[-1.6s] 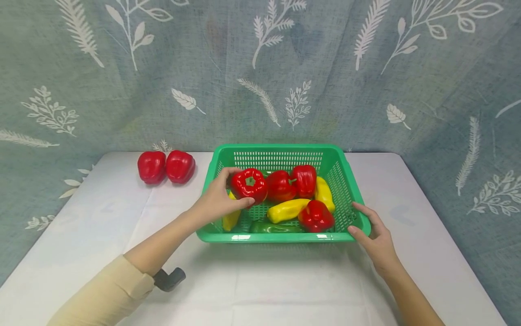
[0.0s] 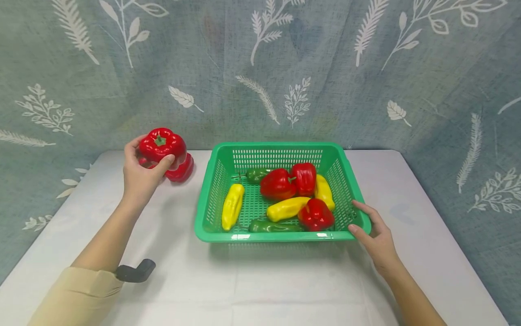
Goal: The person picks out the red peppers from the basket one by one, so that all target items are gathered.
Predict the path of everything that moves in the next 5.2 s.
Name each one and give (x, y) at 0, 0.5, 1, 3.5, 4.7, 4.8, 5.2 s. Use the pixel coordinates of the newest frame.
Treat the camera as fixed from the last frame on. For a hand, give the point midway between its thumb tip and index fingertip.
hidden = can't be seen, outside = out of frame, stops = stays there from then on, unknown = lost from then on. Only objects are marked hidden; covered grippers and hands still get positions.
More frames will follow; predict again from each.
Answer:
red bell pepper: (163, 148) (121, 149) (108, 159) (122, 162) stops
left hand: (151, 145) (108, 145) (94, 151) unknown

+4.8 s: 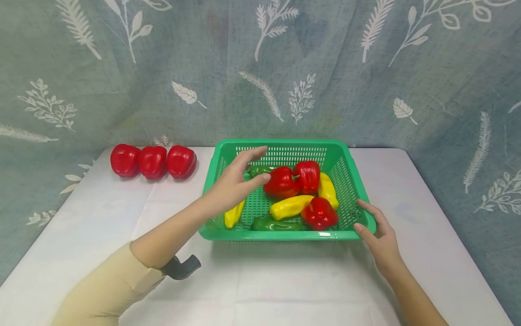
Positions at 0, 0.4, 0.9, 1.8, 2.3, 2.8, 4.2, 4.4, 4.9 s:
red bell pepper: (281, 182) (281, 182) (281, 182) (281, 181) (274, 175) (271, 159) (227, 132) (217, 134) (192, 148)
left hand: (257, 161) (290, 162) (289, 155) (281, 181) (276, 174) (269, 158) (219, 124) (208, 127) (182, 142)

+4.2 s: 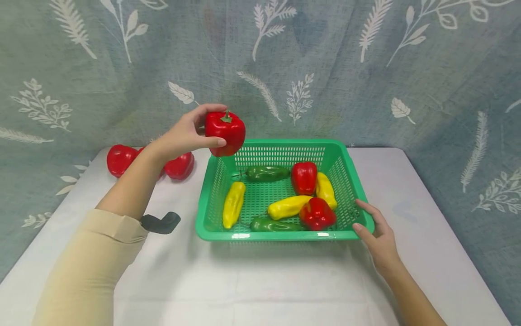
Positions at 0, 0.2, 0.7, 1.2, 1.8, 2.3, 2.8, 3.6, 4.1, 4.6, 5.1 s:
red bell pepper: (225, 133) (215, 136) (189, 150) (169, 171) (167, 190) (167, 198) stops
left hand: (216, 125) (205, 128) (179, 143) (161, 163) (157, 179) (158, 185) (158, 184) (160, 171) (179, 175) (209, 178) (254, 179)

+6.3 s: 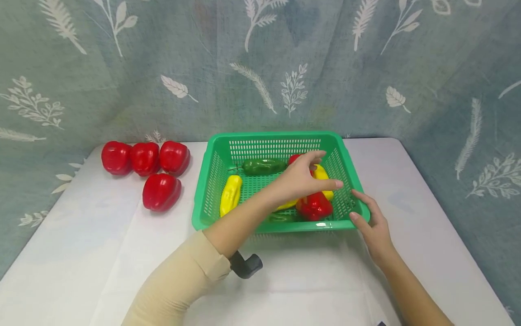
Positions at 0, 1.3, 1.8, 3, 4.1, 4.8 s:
red bell pepper: (314, 206) (314, 206) (313, 204) (293, 173) (255, 155) (218, 158)
left hand: (323, 168) (304, 193) (308, 205) (287, 169) (245, 154) (208, 157)

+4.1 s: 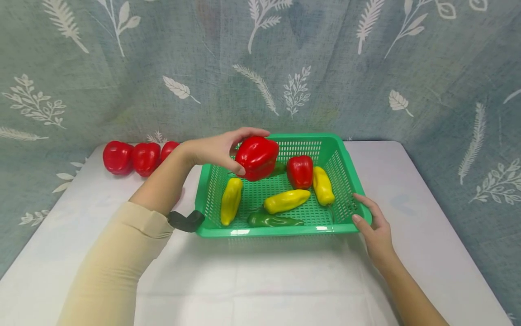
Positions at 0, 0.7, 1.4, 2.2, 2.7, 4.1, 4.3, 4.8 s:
red bell pepper: (257, 158) (220, 160) (174, 166) (119, 195) (111, 203) (128, 194) stops
left hand: (247, 156) (211, 159) (162, 165) (105, 195) (99, 203) (111, 192) stops

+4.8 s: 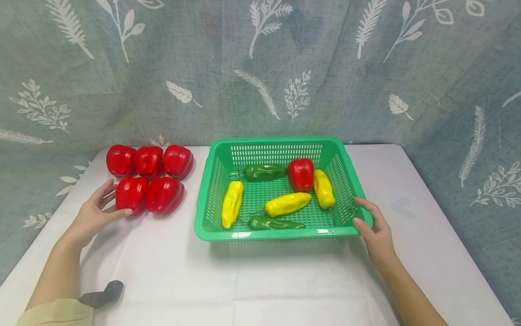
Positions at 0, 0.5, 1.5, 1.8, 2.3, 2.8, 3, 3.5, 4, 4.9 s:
left hand: (115, 192) (109, 182) (129, 141) (141, 128) (167, 99) (224, 103) (240, 108) (282, 127) (305, 151) (297, 171)

